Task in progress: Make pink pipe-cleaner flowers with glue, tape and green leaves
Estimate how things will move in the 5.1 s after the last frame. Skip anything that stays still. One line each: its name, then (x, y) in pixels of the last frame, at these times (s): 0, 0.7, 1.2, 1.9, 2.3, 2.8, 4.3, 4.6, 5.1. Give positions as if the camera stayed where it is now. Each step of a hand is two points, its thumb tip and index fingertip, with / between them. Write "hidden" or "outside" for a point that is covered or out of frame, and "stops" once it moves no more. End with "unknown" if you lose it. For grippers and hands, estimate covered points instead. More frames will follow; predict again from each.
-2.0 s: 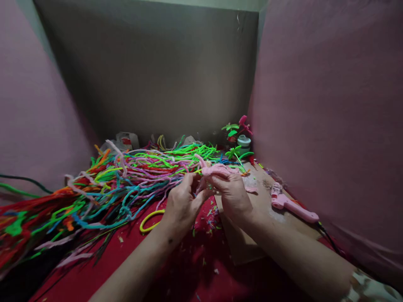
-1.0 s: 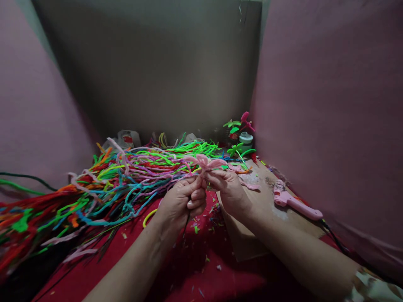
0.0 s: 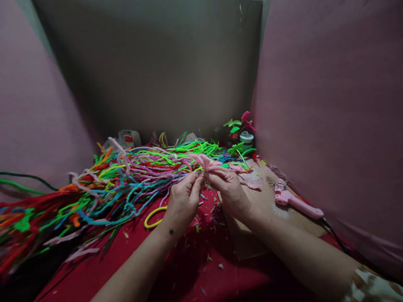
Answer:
pink pipe-cleaner flower: (207, 164) (208, 165) (210, 169) (202, 174) (207, 169) (205, 168) (203, 168) (205, 167) (207, 167)
left hand: (203, 180)/(202, 193) (209, 178)/(202, 194) (205, 178)/(206, 177) (203, 196)/(216, 184) (201, 186)/(201, 174) (188, 176)/(187, 165) (201, 180)/(201, 191) (208, 178)/(204, 189) (208, 181)/(206, 189)
right hand: (206, 175)/(204, 177) (208, 175)/(209, 182) (212, 177)/(214, 194) (207, 183)/(213, 197) (210, 179)/(215, 194) (209, 179)/(210, 189) (204, 177)/(199, 179) (207, 174)/(200, 177) (209, 175)/(210, 187)

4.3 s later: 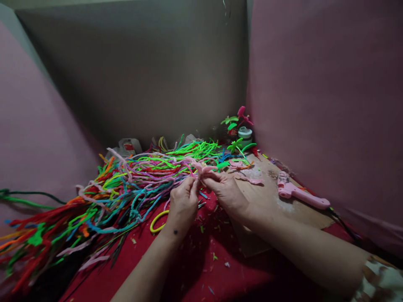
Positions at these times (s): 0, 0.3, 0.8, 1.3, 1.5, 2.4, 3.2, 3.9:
left hand: (200, 182)/(201, 192) (206, 179)/(203, 190) (206, 182)/(205, 189) (208, 184)/(202, 183) (202, 184)/(203, 184) (200, 183)/(200, 189) (204, 182)/(199, 195) (202, 181)/(201, 191)
right hand: (202, 178)/(197, 181) (204, 175)/(197, 178) (205, 176)/(208, 188) (205, 176)/(203, 178) (203, 176)/(203, 182) (202, 176)/(201, 184) (201, 179)/(201, 182) (204, 174)/(198, 188)

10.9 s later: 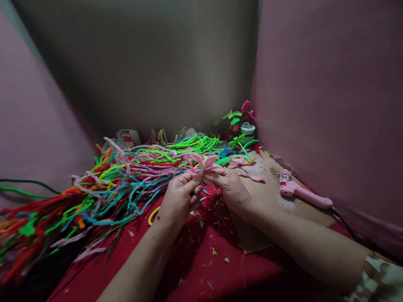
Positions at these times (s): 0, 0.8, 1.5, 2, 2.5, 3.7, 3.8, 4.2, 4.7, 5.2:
left hand: (205, 175)/(203, 182) (202, 184)/(202, 186) (209, 179)/(205, 185) (204, 178)/(203, 188) (205, 175)/(204, 183) (200, 182)/(205, 179) (199, 181)/(204, 177) (204, 181)/(209, 186) (213, 182)/(210, 184) (218, 189)/(218, 181)
right hand: (206, 171)/(200, 177) (204, 179)/(209, 181) (206, 173)/(206, 173) (205, 173)/(201, 173) (204, 173)/(204, 175) (207, 178)/(204, 186) (207, 177)/(207, 189) (212, 168)/(221, 183) (209, 174)/(217, 188) (209, 174)/(213, 185)

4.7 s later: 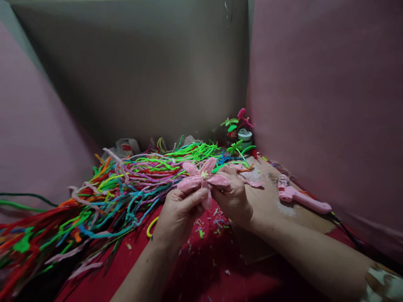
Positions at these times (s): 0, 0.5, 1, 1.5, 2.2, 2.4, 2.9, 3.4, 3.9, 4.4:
pink pipe-cleaner flower: (205, 177) (206, 175) (207, 173) (204, 180) (201, 183) (201, 185) (210, 169) (206, 174) (204, 172) (201, 171)
left hand: (211, 191)/(208, 193) (216, 198)/(216, 189) (208, 197)/(208, 183) (197, 184)/(198, 192) (184, 177)/(191, 183) (178, 174)/(186, 180) (190, 180)/(189, 176) (200, 190)/(203, 194) (204, 184)/(203, 194) (199, 188)/(199, 198)
right hand: (207, 182)/(215, 196) (207, 183)/(212, 194) (210, 179)/(216, 193) (207, 185)/(213, 200) (205, 188)/(217, 204) (204, 190)/(215, 205) (207, 178)/(206, 179) (203, 181)/(201, 184) (202, 182)/(199, 186) (200, 184)/(200, 194)

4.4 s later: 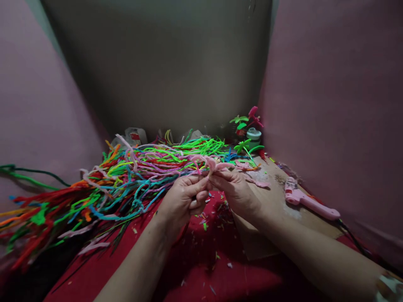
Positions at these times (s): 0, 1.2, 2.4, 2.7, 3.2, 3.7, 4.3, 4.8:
pink pipe-cleaner flower: (212, 164) (205, 164) (202, 166) (207, 161) (202, 161) (202, 162) (200, 161) (205, 163)
left hand: (209, 181)/(208, 190) (205, 177)/(202, 183) (186, 170)/(193, 183) (207, 181)/(207, 179) (200, 175)/(196, 187) (201, 176)/(198, 181) (197, 174)/(200, 184) (207, 182)/(203, 183)
right hand: (211, 177)/(210, 186) (202, 173)/(201, 180) unknown

